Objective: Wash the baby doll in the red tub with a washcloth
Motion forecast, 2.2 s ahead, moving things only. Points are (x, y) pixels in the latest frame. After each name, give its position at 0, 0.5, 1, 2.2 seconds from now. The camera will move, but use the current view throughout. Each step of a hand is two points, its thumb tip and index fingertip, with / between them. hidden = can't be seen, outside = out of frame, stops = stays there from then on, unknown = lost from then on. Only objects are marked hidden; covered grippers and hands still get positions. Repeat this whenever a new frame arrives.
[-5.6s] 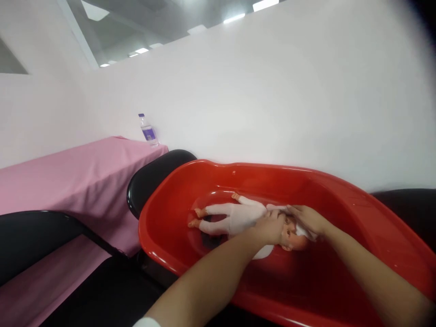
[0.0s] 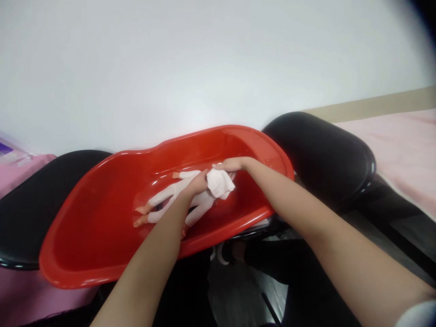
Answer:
pale pink washcloth: (220, 183) (228, 195) (228, 198) (204, 184)
right hand: (211, 168)/(219, 178) (217, 190)/(220, 186) (221, 196)/(225, 192) (211, 177)/(202, 173)

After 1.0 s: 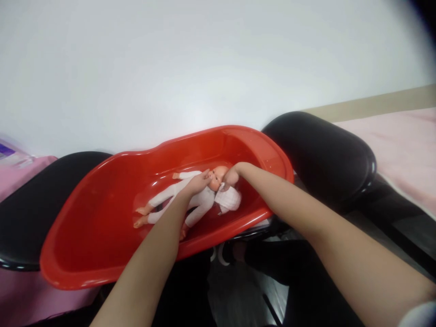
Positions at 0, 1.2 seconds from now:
pale pink washcloth: (228, 198) (204, 184)
left hand: (212, 176)/(209, 170) (208, 168)/(208, 163)
right hand: (221, 197)/(225, 192) (211, 177)/(201, 173)

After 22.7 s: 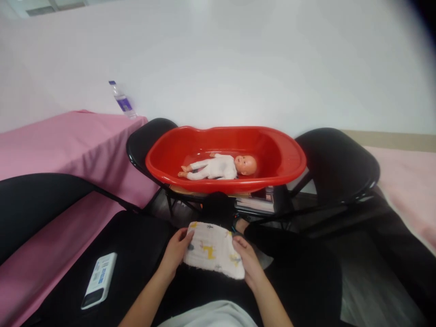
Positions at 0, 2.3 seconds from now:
white cloth with yellow and grey print: (213, 250) (228, 161)
left hand: (193, 230)/(192, 230) (224, 174)/(231, 170)
right hand: (235, 243)/(233, 243) (226, 167)/(222, 169)

